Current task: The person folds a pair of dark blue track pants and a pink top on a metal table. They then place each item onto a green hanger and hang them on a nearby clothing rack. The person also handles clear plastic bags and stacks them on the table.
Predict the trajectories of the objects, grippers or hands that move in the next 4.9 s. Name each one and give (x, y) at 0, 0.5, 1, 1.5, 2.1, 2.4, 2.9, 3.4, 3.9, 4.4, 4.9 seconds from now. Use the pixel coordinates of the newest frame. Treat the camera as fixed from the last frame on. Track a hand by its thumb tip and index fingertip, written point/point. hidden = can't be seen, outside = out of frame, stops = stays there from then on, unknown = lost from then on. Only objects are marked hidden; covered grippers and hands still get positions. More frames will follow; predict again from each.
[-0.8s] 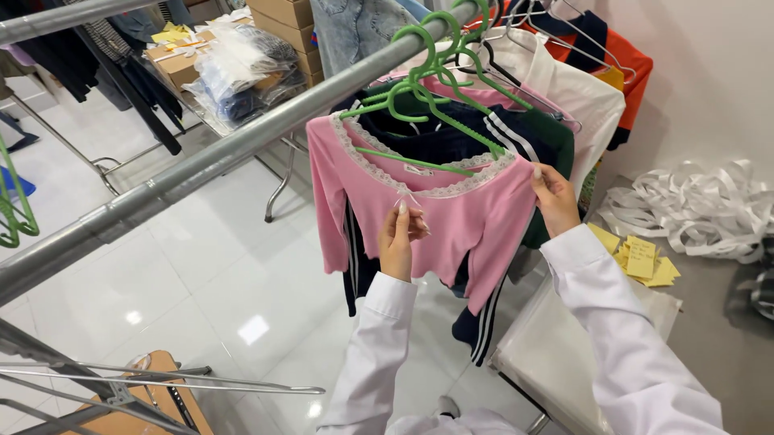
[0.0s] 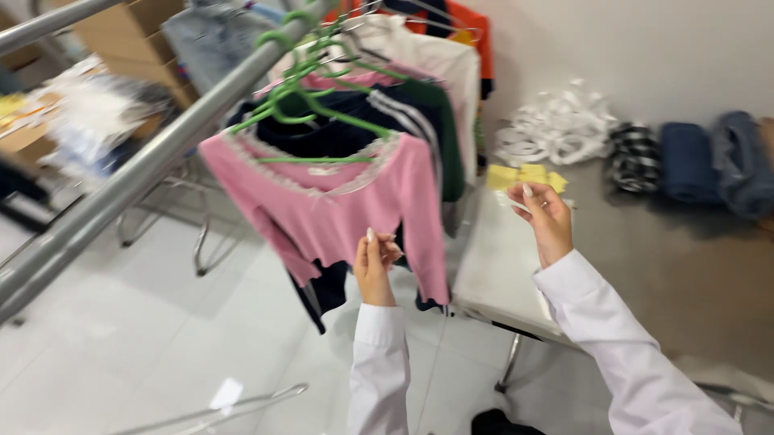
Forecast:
tan pants: (768, 143) (768, 143) (768, 143) (768, 143) (768, 143) (768, 143) outside (750, 223) outside outside (640, 404)
left hand: (370, 235)/(388, 238) (507, 237)/(519, 244) (635, 269)/(632, 273) (661, 275)/(651, 283) (668, 220)/(670, 232) (658, 218)/(662, 229) (664, 212)/(668, 222) (749, 206)/(719, 218) outside/(743, 271) outside/(738, 301) (568, 357)/(551, 350)
right hand: (526, 189)/(520, 187) (767, 290)/(758, 285) outside outside outside outside/(764, 218) outside outside (750, 324)/(765, 255) outside (713, 355)/(673, 346)

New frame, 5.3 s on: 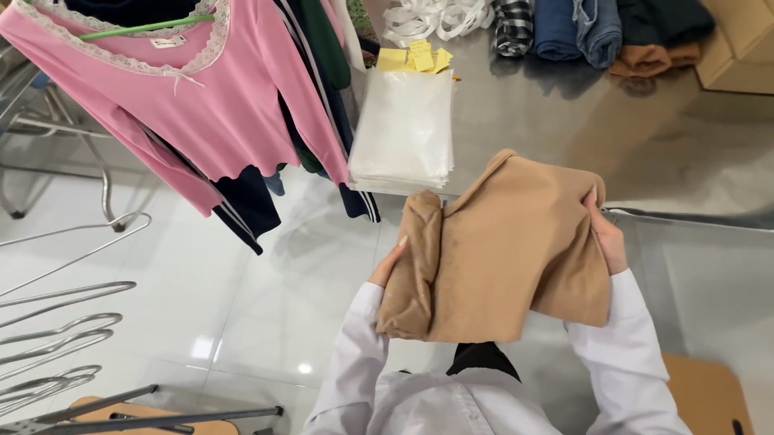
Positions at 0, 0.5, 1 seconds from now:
tan pants: (496, 254) (515, 302) (442, 310)
left hand: (415, 232)/(418, 238) (409, 271)/(419, 271) (418, 283)/(425, 280)
right hand: (591, 215)/(575, 203) (593, 214)/(573, 206) (490, 262)/(494, 239)

